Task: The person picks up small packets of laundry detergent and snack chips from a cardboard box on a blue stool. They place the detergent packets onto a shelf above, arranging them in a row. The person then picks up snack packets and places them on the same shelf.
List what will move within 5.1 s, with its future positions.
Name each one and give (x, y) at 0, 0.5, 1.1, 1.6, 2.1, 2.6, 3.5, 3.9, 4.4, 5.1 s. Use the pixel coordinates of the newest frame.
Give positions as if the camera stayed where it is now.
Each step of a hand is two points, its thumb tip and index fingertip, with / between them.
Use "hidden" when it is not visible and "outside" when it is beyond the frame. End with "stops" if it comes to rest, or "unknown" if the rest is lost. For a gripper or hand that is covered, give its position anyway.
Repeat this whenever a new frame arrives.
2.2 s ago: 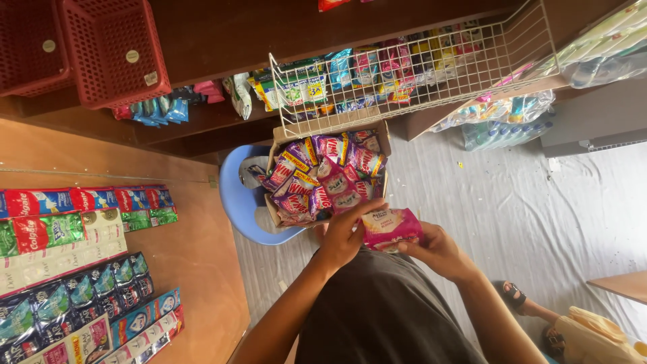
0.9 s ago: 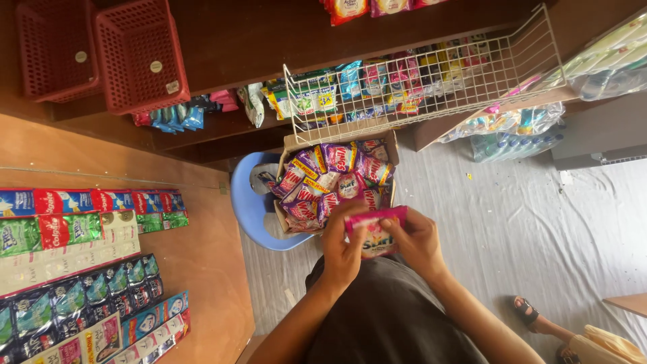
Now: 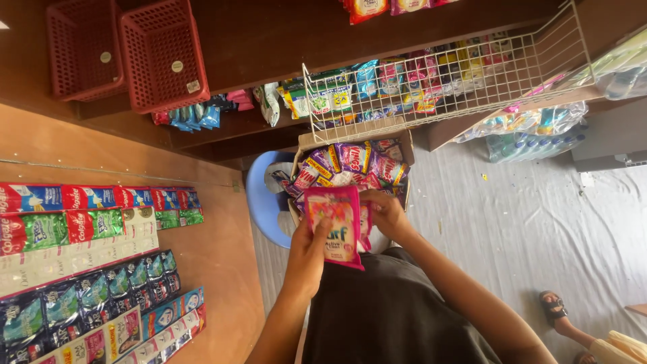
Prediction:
pink Surf detergent sachet strip: (334, 226) (330, 231) (334, 239) (392, 235) (468, 220) (523, 222) (457, 210) (457, 230) (454, 233) (474, 232)
left hand: (325, 219)/(333, 208) (327, 225)/(324, 206) (331, 235)/(335, 220) (388, 221)/(387, 202) (460, 218)/(456, 203) (515, 221)/(513, 213) (453, 204)/(444, 193) (392, 213)/(394, 198) (392, 211)/(397, 204) (504, 249)/(489, 226)
right hand: (372, 214)/(357, 198) (344, 216)/(337, 210) (347, 220)/(348, 211) (392, 218)/(387, 196) (478, 204)/(467, 195) (558, 210)/(521, 205) (500, 226)/(469, 203) (507, 256)/(483, 239) (509, 262)/(483, 252) (475, 214)/(462, 210)

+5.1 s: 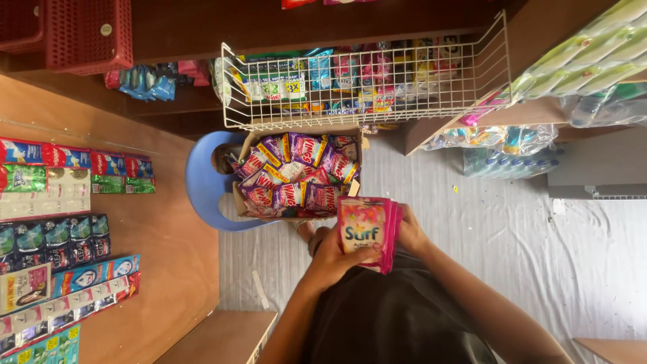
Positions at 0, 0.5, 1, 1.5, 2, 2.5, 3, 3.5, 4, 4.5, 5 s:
pink Surf detergent sachet strip: (366, 233) (358, 232) (360, 240) (362, 239) (365, 238) (361, 236) (341, 208) (343, 196) (324, 202) (330, 197) (337, 196)
left hand: (371, 250)/(367, 226) (355, 228)/(343, 217) (357, 240)/(353, 226) (361, 241)/(353, 225) (361, 247)/(359, 229) (353, 229)/(352, 205) (318, 204)/(333, 190) (307, 202)/(338, 178) (312, 205)/(341, 180) (294, 210)/(317, 183) (306, 192)/(318, 188)
right hand: (382, 217)/(373, 211) (377, 217)/(361, 212) (383, 222)/(360, 210) (380, 216)/(357, 208) (378, 225)/(360, 209) (389, 220)/(365, 213) (351, 243)/(372, 189) (345, 222)/(367, 184) (332, 232)/(337, 191) (345, 221)/(359, 184) (352, 219)/(360, 182)

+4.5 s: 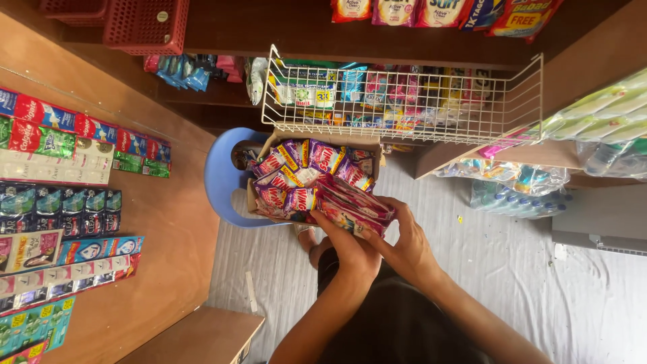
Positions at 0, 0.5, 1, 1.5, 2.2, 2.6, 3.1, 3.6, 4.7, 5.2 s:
pink Surf detergent sachet strip: (352, 207) (356, 212) (363, 137) (389, 42) (389, 47) (387, 46) (390, 37) stops
left hand: (313, 214)/(338, 192) (328, 198)/(337, 197) (348, 111)/(350, 109) (383, 4)/outside (398, 19)/outside (371, 51)/outside (376, 38)/outside (386, 29)/outside outside (357, 52)/(349, 35)
right hand: (365, 233)/(383, 198) (371, 232)/(383, 197) (372, 148)/(386, 127) (389, 44)/(401, 36) (381, 53)/(412, 23) (384, 46)/(411, 16) (390, 47)/(418, 13) (390, 49)/(413, 28) (398, 46)/(406, 47) (395, 73)/(405, 59)

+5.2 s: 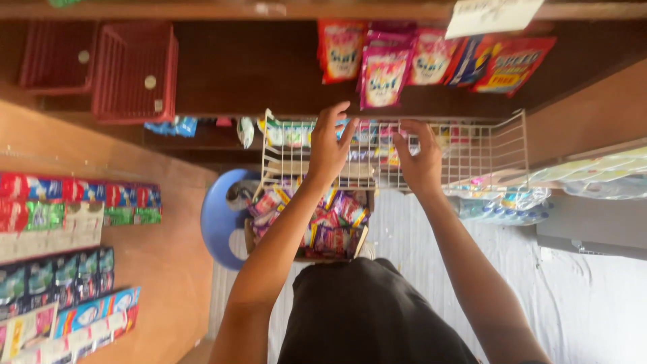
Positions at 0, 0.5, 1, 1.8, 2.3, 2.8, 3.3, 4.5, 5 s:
red Surf detergent sachet strip: hidden hidden (314, 225) (314, 225) (314, 225) (314, 225) (317, 228) (346, 286) (371, 273)
purple Wings sachet strip: (298, 238) (298, 238) (298, 238) (294, 229) (299, 204) (293, 207) stops
left hand: (356, 120)/(347, 103) (337, 252)/(358, 234) (300, 243)/(299, 248) (298, 229)/(298, 228) (276, 204)/(271, 201) (308, 237)/(301, 224) (315, 232)/(302, 215) (334, 275)/(336, 258) (354, 274)/(353, 261)
right hand: (395, 138)/(405, 124) (351, 296)/(336, 262) (364, 272)/(363, 258) (321, 273)/(322, 260) (317, 272)/(319, 262) (322, 277)/(321, 269) (343, 279)/(343, 271) (361, 263)/(356, 255) (386, 253)/(384, 237)

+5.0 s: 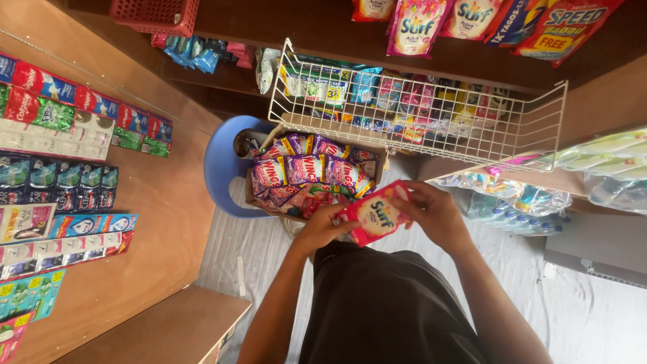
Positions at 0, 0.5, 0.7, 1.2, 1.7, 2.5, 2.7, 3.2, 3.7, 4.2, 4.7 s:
red Surf detergent sachet strip: (377, 213) (368, 266) (380, 270) (363, 262) (363, 257) (364, 230) (362, 231) (366, 235) (297, 209) (293, 210) (257, 185)
left hand: (357, 226)/(358, 215) (381, 251)/(365, 256) (380, 246)/(374, 241) (356, 240)/(353, 215) (359, 239)/(369, 214) (353, 229)/(349, 219) (352, 228)/(349, 220) (392, 250)/(362, 201) (275, 193)/(287, 182) (273, 191)/(279, 180) (258, 170)/(257, 162)
right hand: (396, 202)/(397, 189) (386, 278)/(372, 259) (370, 271)/(372, 270) (360, 260)/(356, 259) (387, 262)/(371, 244) (376, 231)/(369, 218) (375, 232)/(375, 221) (379, 209)/(384, 207) (339, 238)/(331, 207) (328, 229)/(321, 215) (310, 212)/(311, 198)

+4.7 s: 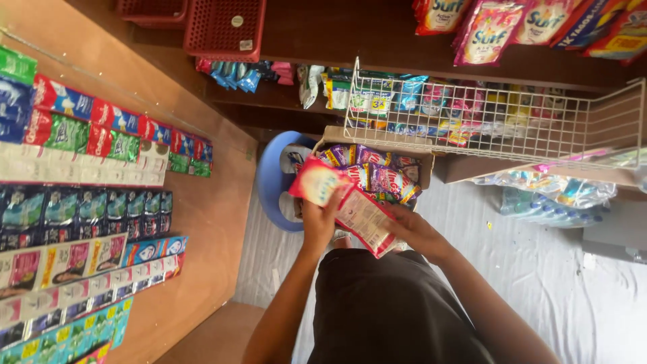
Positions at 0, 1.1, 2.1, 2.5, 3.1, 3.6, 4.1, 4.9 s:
red Surf detergent sachet strip: (346, 205) (345, 213) (324, 202) (327, 226) (346, 231) (344, 243) (347, 242) (339, 217)
left hand: (332, 188)/(329, 180) (345, 206)/(339, 191) (315, 195)/(319, 183) (314, 211)/(327, 204) (344, 238)/(340, 213) (346, 245)/(338, 216) (347, 249)/(342, 226) (339, 213)/(334, 191)
right hand: (384, 227)/(378, 212) (354, 246)/(372, 205) (344, 248)/(356, 212) (360, 224)/(351, 218) (361, 222)/(357, 208) (362, 222)/(358, 216) (371, 229)/(359, 220) (333, 243)/(356, 195)

